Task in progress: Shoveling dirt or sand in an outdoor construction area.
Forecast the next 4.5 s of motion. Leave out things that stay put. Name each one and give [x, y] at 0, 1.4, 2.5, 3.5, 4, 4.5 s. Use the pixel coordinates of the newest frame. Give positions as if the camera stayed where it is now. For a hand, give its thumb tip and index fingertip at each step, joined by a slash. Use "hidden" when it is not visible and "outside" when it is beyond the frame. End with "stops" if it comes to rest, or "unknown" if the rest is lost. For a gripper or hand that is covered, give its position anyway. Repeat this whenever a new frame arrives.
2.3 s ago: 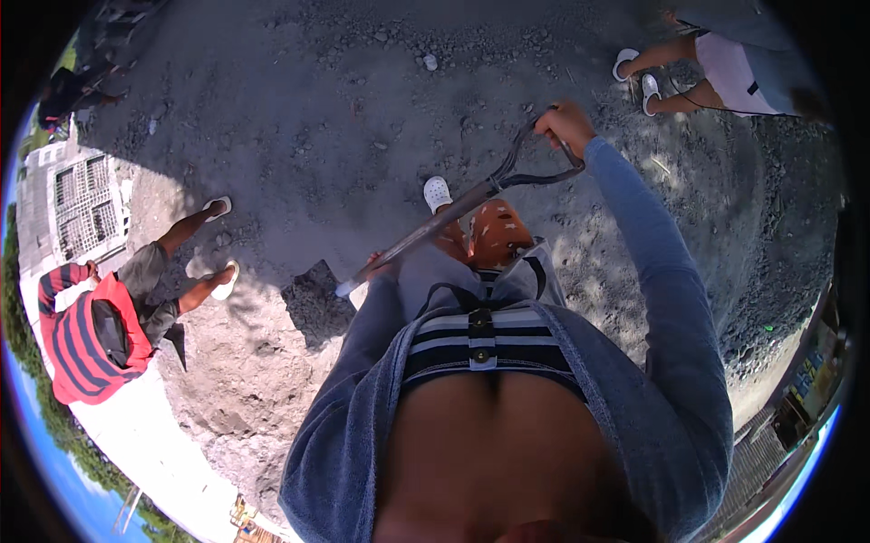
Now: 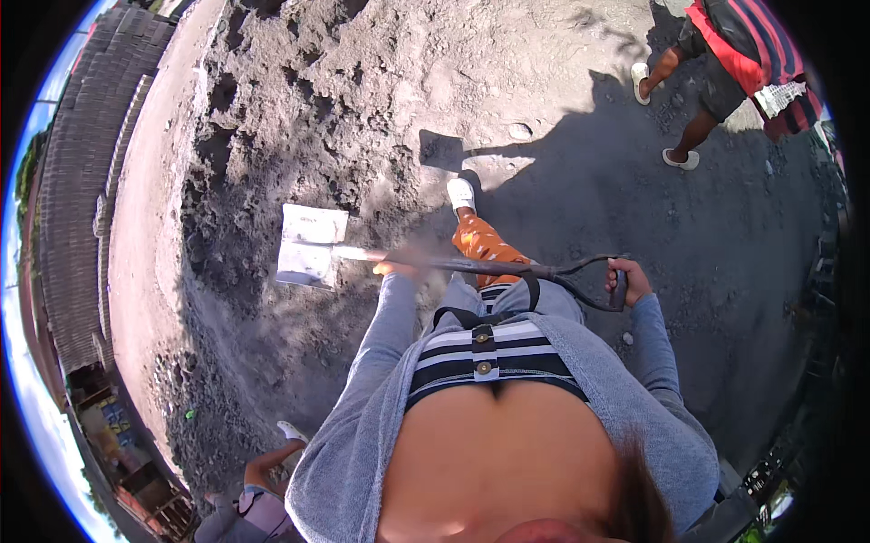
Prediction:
metal shovel with D-handle: [442, 263] [286, 0] [319, 34] [328, 40] [381, 83] [473, 182]
left hand: [373, 256]/[391, 248] outside/[301, 6] [295, 57]/[305, 59] [315, 49]/[317, 50] [375, 68]/[379, 71] [480, 113]/[481, 124]
right hand: [613, 261]/[616, 269] outside [374, 44]/[374, 47] [379, 17]/[388, 23] [440, 128]/[446, 138] [488, 313]/[485, 315]

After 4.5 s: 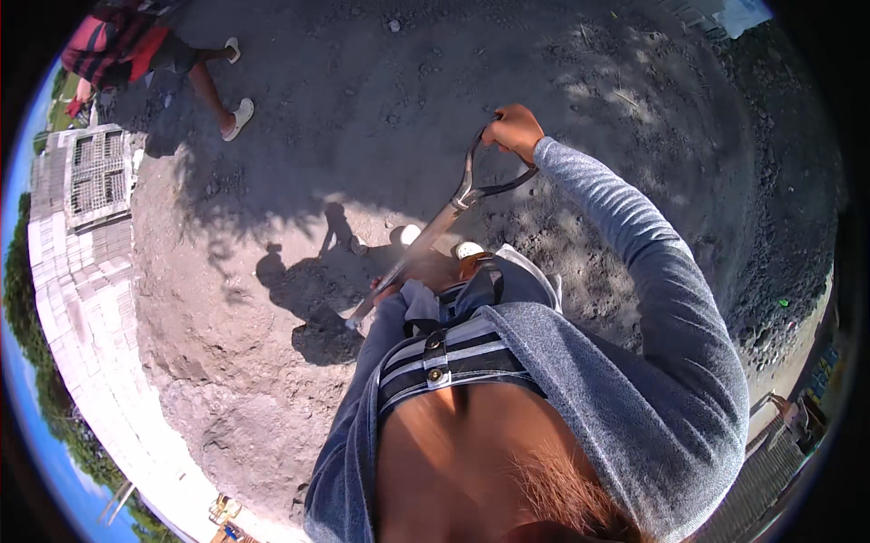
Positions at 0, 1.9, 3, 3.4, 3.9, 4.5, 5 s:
metal shovel with D-handle: [423, 243] [446, 68] [421, 376] [406, 472] [405, 486] [400, 475] [408, 428]
left hand: [374, 288]/[380, 280] [412, 124]/[419, 111] [438, 414]/[430, 392] [420, 463]/[410, 447] [385, 470]/[383, 463] [397, 473]/[394, 467] [444, 432]/[444, 410]
right hand: [493, 138]/[497, 138] outside [373, 294]/[375, 285] [390, 457]/[391, 456] [379, 460]/[381, 460] [370, 455]/[371, 453] [368, 384]/[367, 379]

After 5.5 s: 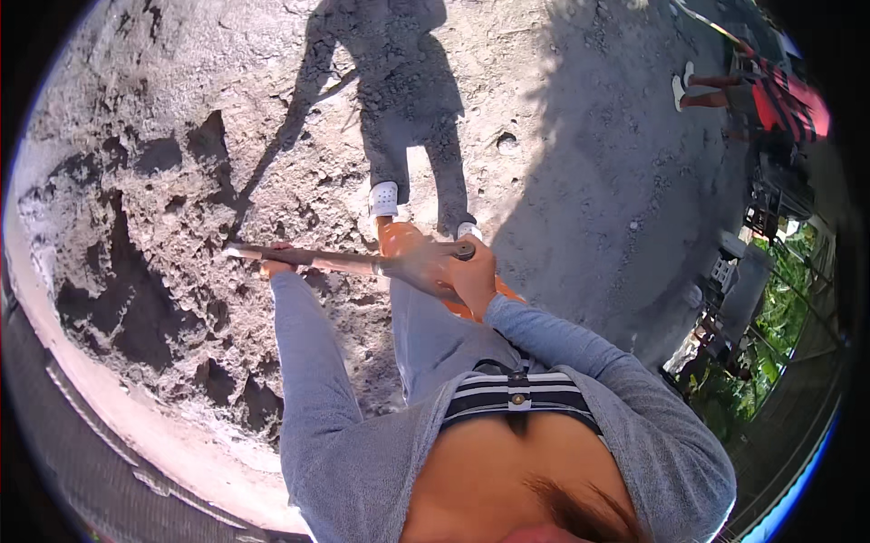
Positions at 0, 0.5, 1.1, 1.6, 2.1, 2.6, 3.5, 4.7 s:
metal shovel with D-handle: [340, 262] [399, 246] [525, 256] [632, 244] [667, 290] [674, 299] [652, 299] [576, 344]
left hand: [261, 250]/[274, 239] [314, 229]/[318, 231] [440, 201]/[446, 209] [597, 191]/[592, 201] [657, 245]/[649, 252] [689, 280]/[678, 283] [636, 270]/[632, 272] [520, 358]/[523, 350]
right hand: [441, 254]/[450, 253] [527, 236]/[531, 236] [627, 283]/[622, 280] [674, 281]/[670, 280] [679, 337]/[677, 336] [628, 349]/[627, 350] [647, 347]/[646, 346] [653, 297]/[652, 296]

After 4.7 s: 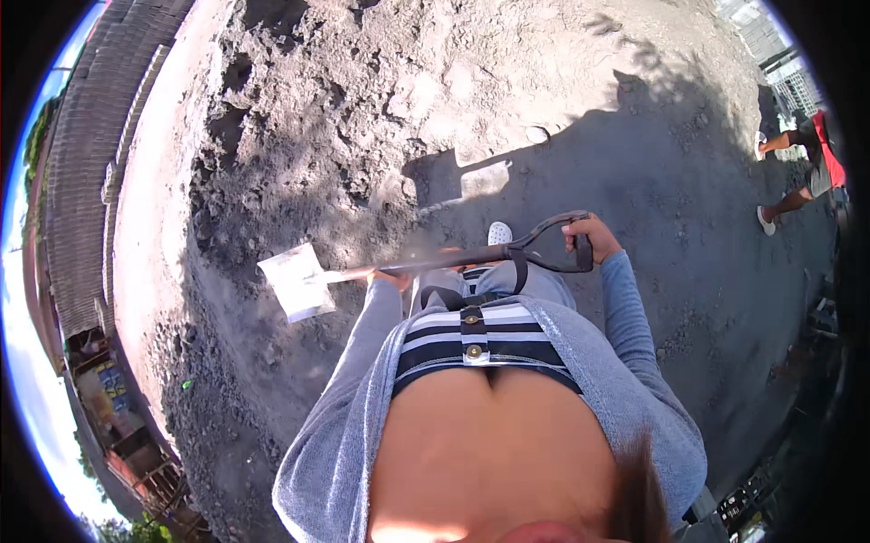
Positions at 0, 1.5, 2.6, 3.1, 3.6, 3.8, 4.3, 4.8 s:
metal shovel with D-handle: [432, 262] outside outside outside outside outside [417, 50] [492, 91]
left hand: [377, 269]/[388, 263] outside outside outside [355, 6]/[378, 15] [363, 4]/[382, 1] [401, 54]/[408, 53] [492, 61]/[495, 67]
right hand: [569, 230]/[570, 234] outside outside [486, 14]/[488, 16] outside outside [494, 79]/[495, 82] [540, 181]/[537, 186]

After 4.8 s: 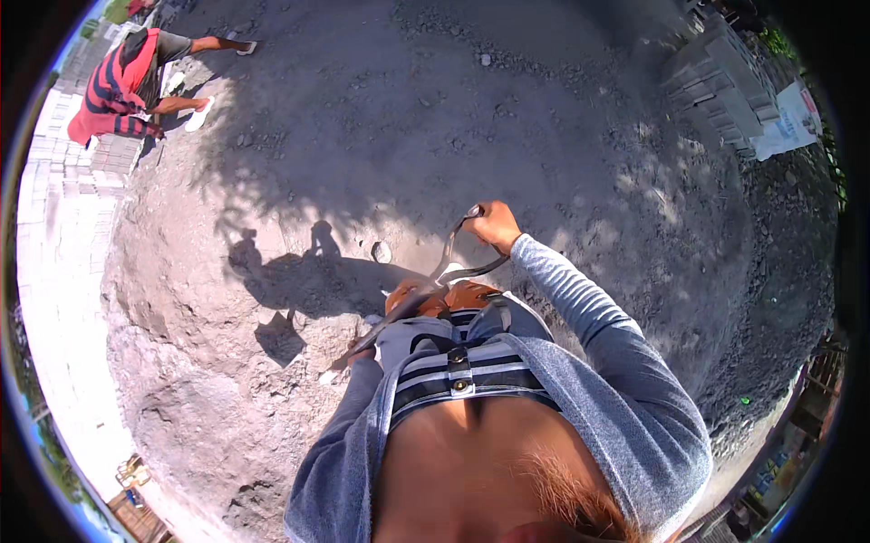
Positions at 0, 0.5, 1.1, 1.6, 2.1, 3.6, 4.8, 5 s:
metal shovel with D-handle: [397, 314] [457, 155] [564, 44] outside [592, 124] [387, 493] [377, 461] [377, 452]
left hand: [352, 332]/[357, 326] [384, 199]/[388, 192] [511, 27]/[522, 32] outside [548, 173]/[550, 163] [397, 487]/[390, 475] [387, 430]/[386, 426] [402, 441]/[400, 428]
right hand: [470, 222]/[473, 223] [557, 69]/[560, 75] [666, 104]/[665, 106] [645, 88]/[647, 90] [628, 50]/[629, 53] [370, 464]/[375, 462] [380, 408]/[383, 408] [376, 393]/[379, 392]

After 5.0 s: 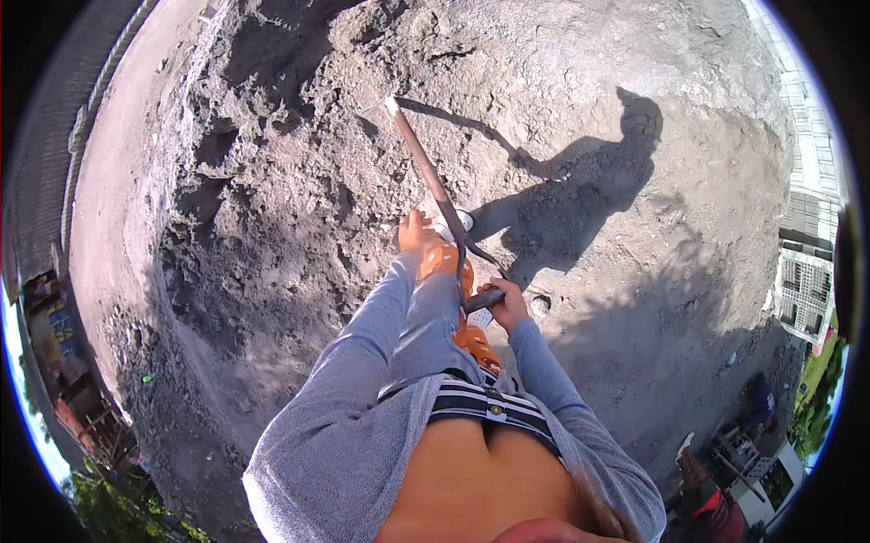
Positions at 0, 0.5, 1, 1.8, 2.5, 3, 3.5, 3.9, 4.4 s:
metal shovel with D-handle: [428, 171] [420, 185] [436, 256] [498, 401] [504, 492] [498, 517] [505, 524] [539, 527] [542, 527]
left hand: [412, 210]/[423, 214] [358, 122]/[381, 127] [406, 185]/[415, 198] [498, 320]/[495, 311] [522, 444]/[526, 442] [517, 492]/[520, 487] [536, 512]/[533, 501] [566, 522]/[556, 514] [578, 518]/[567, 511]
right hand: [493, 280]/[491, 282] [485, 278]/[483, 280] [500, 369]/[500, 371] [490, 491]/[487, 488] outside outside/[431, 542] [444, 541]/[444, 541] [478, 531]/[479, 530] [473, 536]/[471, 536]

